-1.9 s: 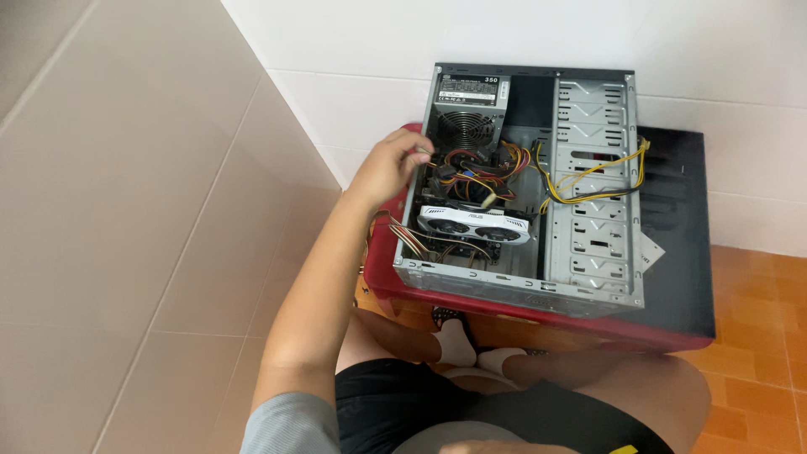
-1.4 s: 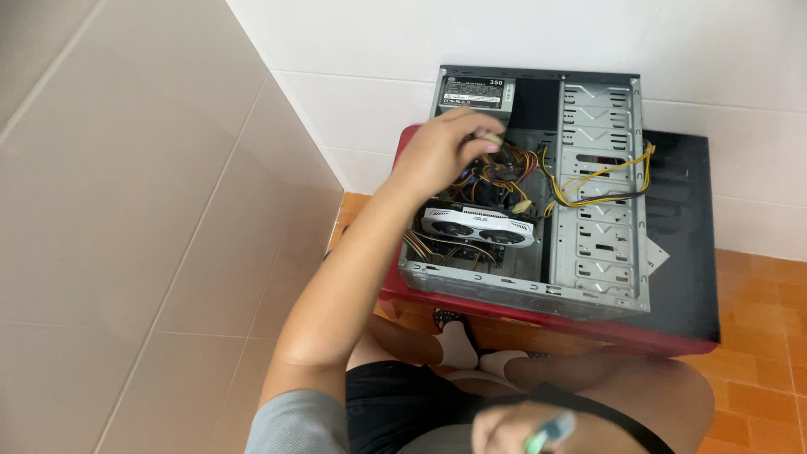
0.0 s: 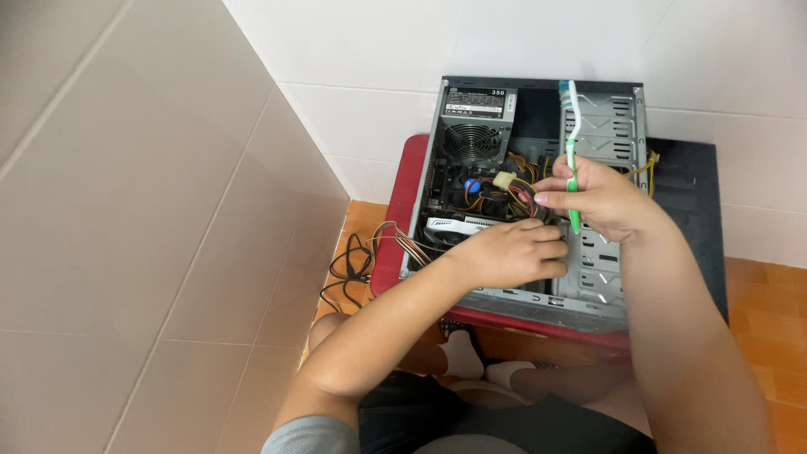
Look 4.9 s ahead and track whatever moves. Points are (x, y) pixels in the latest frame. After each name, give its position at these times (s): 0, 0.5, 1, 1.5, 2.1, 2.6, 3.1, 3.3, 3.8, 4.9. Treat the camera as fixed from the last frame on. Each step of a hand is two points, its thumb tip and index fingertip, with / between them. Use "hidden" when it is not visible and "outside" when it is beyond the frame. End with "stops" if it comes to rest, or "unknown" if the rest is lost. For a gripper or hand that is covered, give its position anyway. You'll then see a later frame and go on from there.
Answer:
green and white toothbrush: (571, 154) (585, 150) (588, 151) (558, 147) (562, 154) (563, 157) (559, 168) (557, 172) (557, 173) (544, 181)
multicolored power cable bundle with white connectors: (525, 197) (526, 184) (528, 168) (515, 158) (516, 160) (517, 160) (512, 159) (510, 157) (506, 156) (497, 154)
left hand: (559, 269)/(556, 266) (527, 173)/(498, 148) (527, 152)/(535, 147) (507, 148)/(527, 134) (520, 165)/(528, 139) (530, 179)/(530, 135) (528, 184)/(524, 131) (528, 189)/(522, 131) (501, 141)/(518, 126) (491, 133)/(508, 119)
right hand: (538, 198)/(567, 179) (533, 184)/(571, 185) (576, 159)/(566, 177) (565, 155)/(561, 154) (570, 157)/(563, 156) (569, 157)/(565, 168) (558, 164)/(557, 168) (556, 166)/(558, 170) (554, 169)/(557, 171) (543, 175)/(545, 179)

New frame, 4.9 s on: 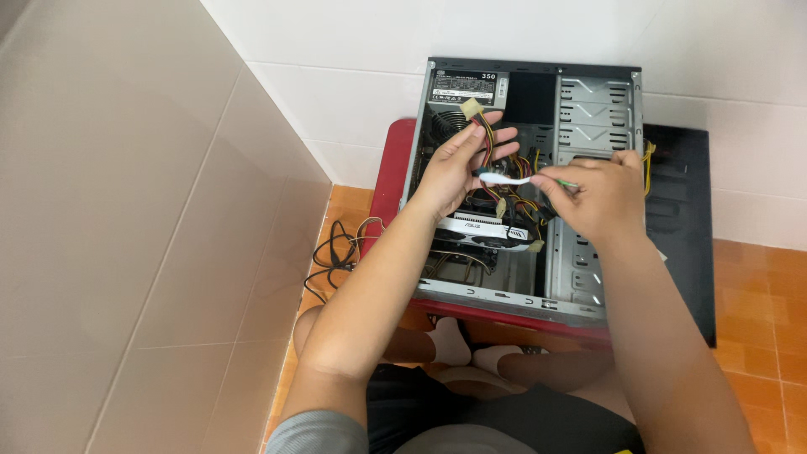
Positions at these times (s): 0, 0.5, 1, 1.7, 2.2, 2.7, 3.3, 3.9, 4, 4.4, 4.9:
green and white toothbrush: (538, 180) (540, 191) (559, 170) (564, 156) (566, 158) (556, 167) (567, 166) (577, 156) (573, 166) (566, 170) (560, 161)
multicolored power cable bundle with white connectors: (488, 151) (484, 151) (491, 157) (496, 171) (496, 178) (499, 184) (498, 181) (503, 182) (503, 181) (501, 182) (509, 183)
left hand: (482, 129)/(500, 112) (476, 126)/(495, 111) (488, 137)/(508, 125) (498, 151)/(508, 154) (502, 154)/(512, 162) (504, 158)/(511, 170) (502, 156)/(508, 168) (502, 158)/(508, 169) (502, 158)/(509, 169) (503, 158)/(510, 169) (515, 176)/(523, 174)
right hand: (537, 175)/(539, 178) (538, 183)/(543, 188) (553, 167)/(557, 172) (568, 157)/(567, 159) (577, 152)/(567, 161) (566, 158)/(561, 173) (572, 159)/(567, 176) (586, 149)/(578, 171) (581, 153)/(574, 178) (573, 159)/(569, 180) (531, 177)/(546, 172)

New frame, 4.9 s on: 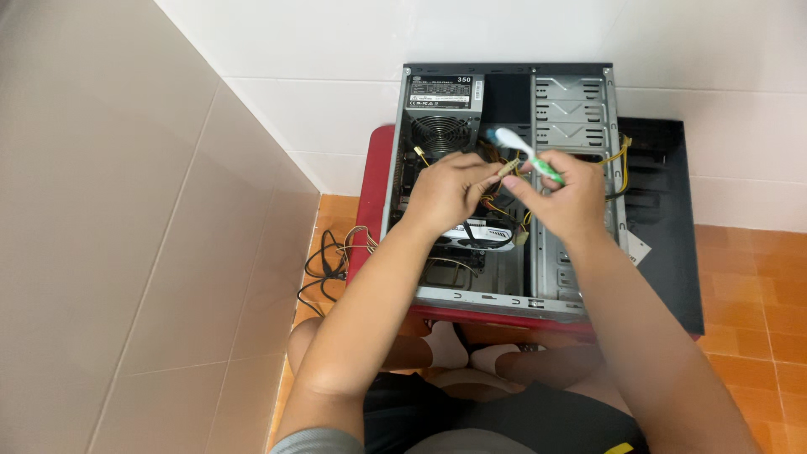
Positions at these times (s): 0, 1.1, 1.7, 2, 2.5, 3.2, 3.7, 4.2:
green and white toothbrush: (536, 161) (538, 159) (556, 147) (588, 134) (583, 149) (604, 154) stops
multicolored power cable bundle with white connectors: (489, 185) (475, 168) (479, 170) (466, 162) (473, 164) (498, 173) (520, 163) (532, 163)
left hand: (495, 178)/(502, 176) (474, 152)/(480, 150) (475, 155)/(484, 160) (466, 145)/(466, 133) (475, 152)/(482, 142) (507, 178)/(507, 154) (454, 192)/(457, 187) (466, 144)/(470, 137)
right hand: (510, 178)/(525, 172) (534, 152)/(540, 167) (554, 145)/(555, 156) (586, 153)/(589, 137) (588, 173)/(588, 142) (492, 190)/(504, 187) (525, 162)/(521, 167) (552, 159)/(540, 167)

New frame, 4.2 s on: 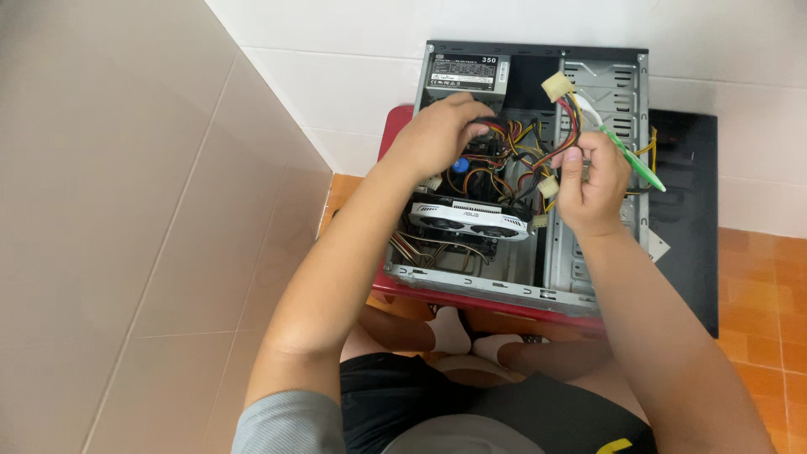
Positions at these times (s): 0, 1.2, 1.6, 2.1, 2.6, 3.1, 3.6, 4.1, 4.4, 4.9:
multicolored power cable bundle with white connectors: (555, 150) (558, 118) (555, 124) (555, 125) (568, 125) (570, 124) (572, 124) (567, 127) stops
left hand: (487, 127)/(491, 119) (538, 100)/(539, 107) (568, 112)/(571, 111) (508, 125)/(519, 119) (489, 178)/(490, 161) (489, 148)/(492, 145) (491, 162)/(494, 150) (506, 156)/(510, 148) (504, 174)/(522, 139) (470, 159)/(491, 138)
right hand: (577, 147)/(563, 155) (623, 131)/(617, 121) (568, 140)/(591, 97) (588, 122)/(598, 113) (607, 121)/(610, 112) (612, 119)/(618, 109) (614, 119)/(615, 103) stops

